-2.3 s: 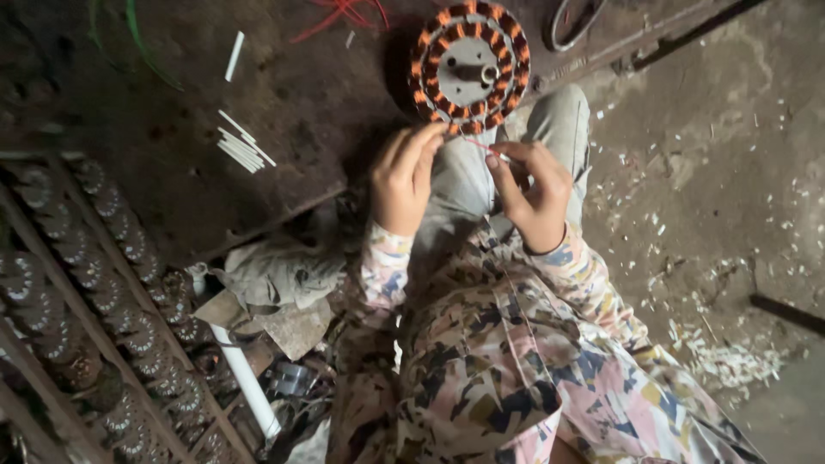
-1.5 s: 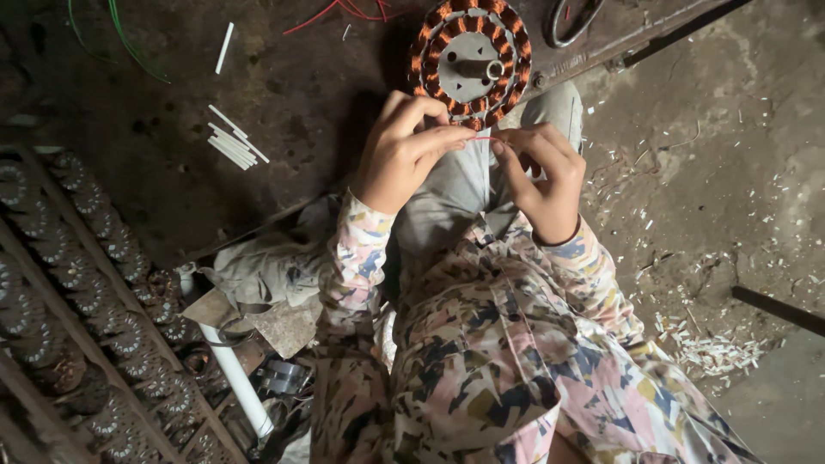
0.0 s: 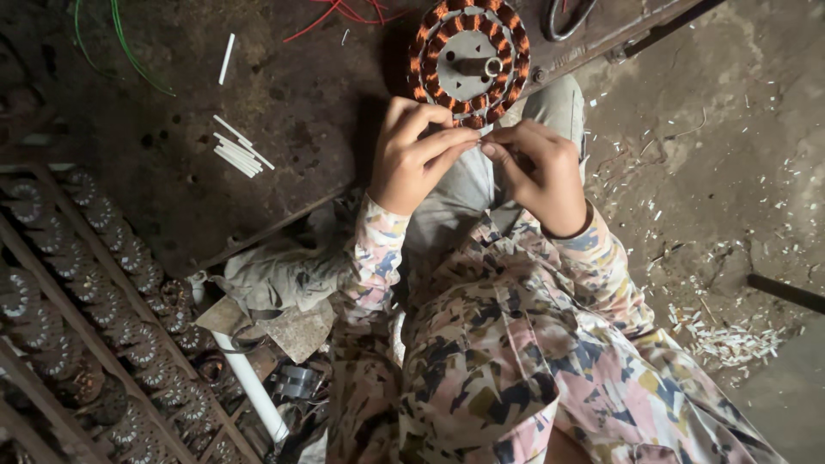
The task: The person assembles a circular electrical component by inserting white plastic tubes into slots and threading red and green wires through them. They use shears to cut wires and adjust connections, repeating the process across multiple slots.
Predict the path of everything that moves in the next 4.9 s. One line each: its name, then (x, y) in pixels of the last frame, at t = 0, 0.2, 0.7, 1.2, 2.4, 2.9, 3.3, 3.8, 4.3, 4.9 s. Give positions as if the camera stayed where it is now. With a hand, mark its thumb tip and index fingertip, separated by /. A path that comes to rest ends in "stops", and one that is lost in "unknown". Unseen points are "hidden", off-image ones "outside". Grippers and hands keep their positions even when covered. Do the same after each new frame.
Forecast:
red wire: (481, 140) (528, 156) (534, 158) (510, 153) (476, 216) stops
white plastic tube: hidden (500, 148) (510, 150) (482, 140) (419, 199) (419, 199) (419, 199) (419, 199) (419, 199) hidden
red wire: hidden hidden hidden hidden hidden hidden (266, 6) (360, 127) (514, 325) (430, 275)
left hand: (470, 142)/(474, 129) (472, 142)/(472, 127) (469, 138)/(468, 127) (439, 134)/(435, 111) (237, 136)/(189, 109) (238, 121)/(180, 96) (242, 110)/(193, 79) (230, 99)/(194, 78) (192, 95)/(152, 58) (264, 217)/(218, 172)
right hand: (486, 149)/(491, 139) (499, 164)/(513, 139) (518, 162)/(533, 147) (514, 158)/(519, 149) (334, 56)/(335, 36) (345, 12)/outside outside (403, 95)/(390, 63) (533, 258)/(557, 283) (490, 269)/(501, 271)

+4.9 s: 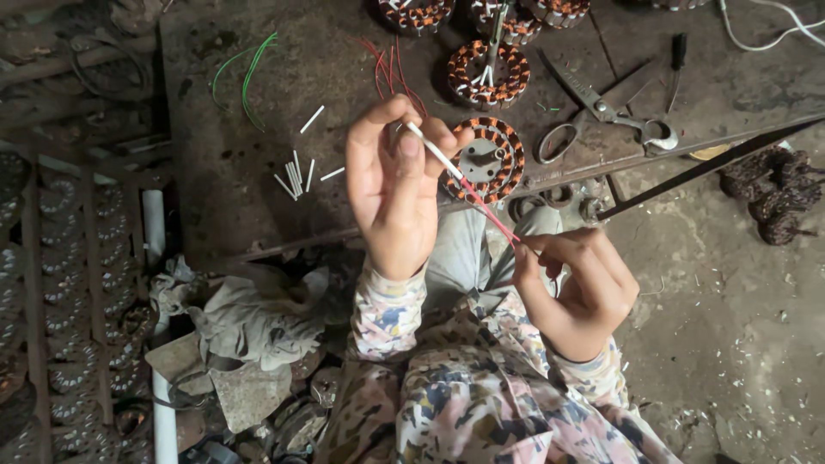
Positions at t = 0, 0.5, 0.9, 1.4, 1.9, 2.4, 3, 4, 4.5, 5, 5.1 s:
red wire: (495, 219) (533, 211) (547, 208) (575, 224) (579, 232) (589, 237) hidden hidden hidden (644, 423) (663, 418)
white plastic tube: (434, 151) (475, 136) (481, 126) (519, 140) (532, 151) (538, 161) hidden hidden hidden hidden hidden
left hand: (414, 143)/(404, 108) (452, 128)/(447, 102) (480, 118)/(436, 65) (513, 131)/(461, 79) (508, 146)/(479, 103) (510, 159)/(485, 118) (710, 346)/(776, 320) outside outside (586, 451)/outside (593, 454)/outside
right hand: (527, 245)/(538, 239) (555, 249)/(564, 245) (580, 261)/(602, 249) (588, 275)/(607, 265) (589, 271)/(615, 269) (595, 273)/(623, 274) (678, 361)/(686, 354) outside (651, 434)/(671, 445) (652, 407)/(668, 421) (652, 401)/(667, 422)

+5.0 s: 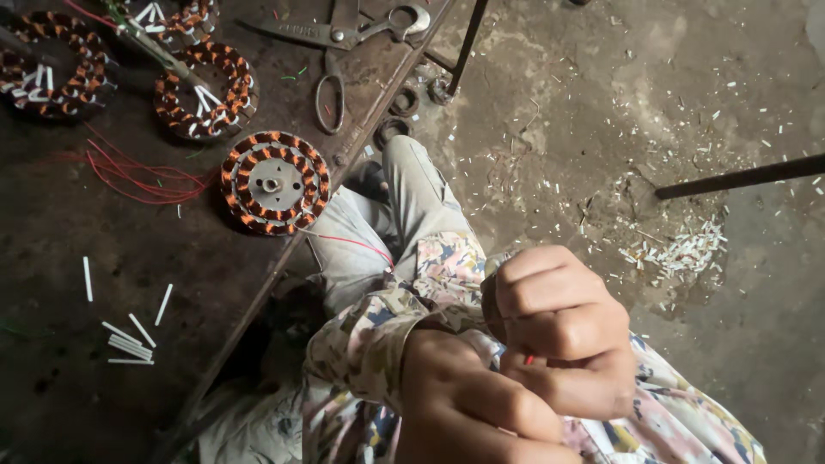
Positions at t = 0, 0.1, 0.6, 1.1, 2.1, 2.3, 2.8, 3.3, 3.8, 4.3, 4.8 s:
red wire: (528, 360) (529, 355) (520, 340) (511, 324) hidden hidden hidden (425, 185) hidden hidden hidden
white plastic tube: hidden hidden hidden (545, 398) hidden hidden (436, 177) hidden hidden hidden hidden
left hand: (505, 427)/(531, 438) (485, 463)/(551, 438) (570, 459)/(588, 429) (543, 423)/(544, 406) (424, 164)/(420, 154) (427, 172)/(418, 165) (423, 169)/(417, 157) (418, 177)/(404, 168) (415, 172)/(403, 170) (384, 249)/(375, 249) (379, 252)/(365, 255)
right hand: (506, 368)/(527, 364) (503, 361)/(529, 362) (518, 346)/(534, 321) (471, 279)/(489, 256) (430, 181)/(432, 138) (432, 179)/(419, 140) (452, 183)/(432, 168) (442, 184)/(433, 178) (431, 180)/(428, 176) (406, 252)/(404, 252) (409, 254)/(409, 261)

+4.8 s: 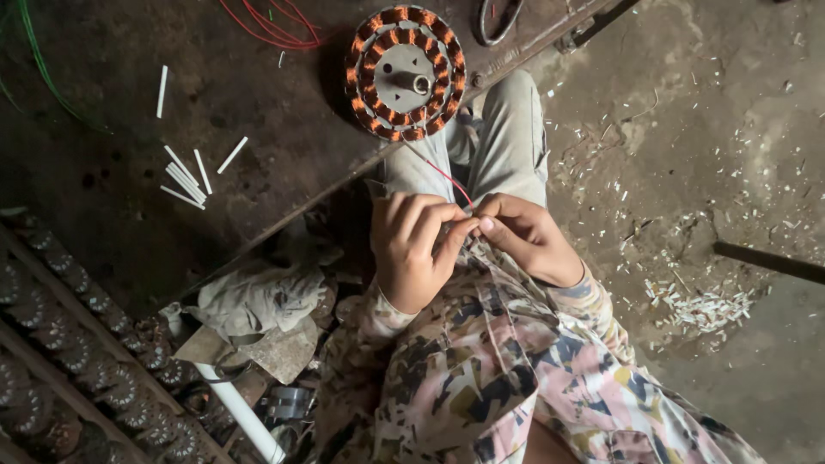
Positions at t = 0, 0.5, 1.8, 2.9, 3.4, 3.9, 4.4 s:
red wire: hidden (514, 182) (508, 163) hidden hidden hidden hidden
left hand: (474, 218)/(458, 214) (395, 148)/(379, 142) (398, 163)/(391, 151) (389, 150)/(392, 140) (401, 171)/(392, 160) (389, 156)/(383, 146) (382, 139)/(375, 130)
right hand: (484, 225)/(478, 231) (520, 189)/(525, 184) (415, 157)/(420, 150) (412, 150)/(409, 141) stops

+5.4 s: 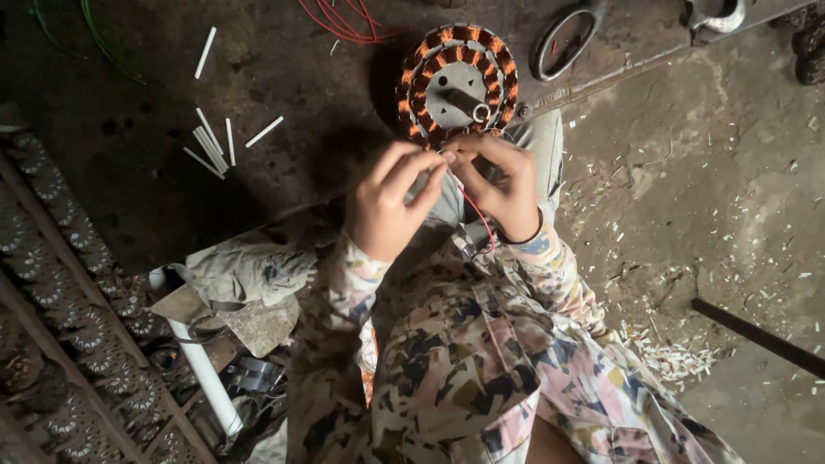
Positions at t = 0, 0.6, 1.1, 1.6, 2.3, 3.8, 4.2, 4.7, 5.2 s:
left hand: (440, 168)/(437, 157) (439, 166)/(437, 154) (432, 142)/(428, 133) (443, 168)/(438, 157) (436, 145)/(433, 137) (444, 152)/(436, 147) (442, 165)/(437, 157) stops

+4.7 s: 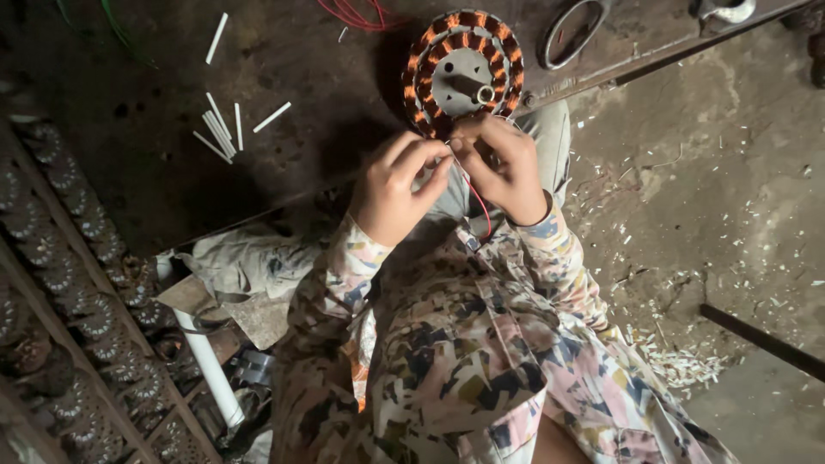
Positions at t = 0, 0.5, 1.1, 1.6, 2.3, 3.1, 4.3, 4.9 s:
large metal shears: (575, 31) (575, 31) (575, 31) (575, 31) (575, 31) (575, 31) (680, 99) (592, 166)
left hand: (446, 162)/(443, 151) (443, 160)/(439, 151) (441, 142)/(438, 135) (439, 142)/(434, 134) (433, 145)/(430, 132) (444, 144)/(443, 138) (649, 131)/(633, 66) (624, 197)/(627, 186)
right hand: (463, 147)/(461, 135) (461, 147)/(457, 137) (463, 146)/(459, 134) (461, 146)/(458, 137) (461, 146)/(455, 136) (651, 30)/(682, 10) (673, 142)/(708, 134) (585, 254)/(591, 223)

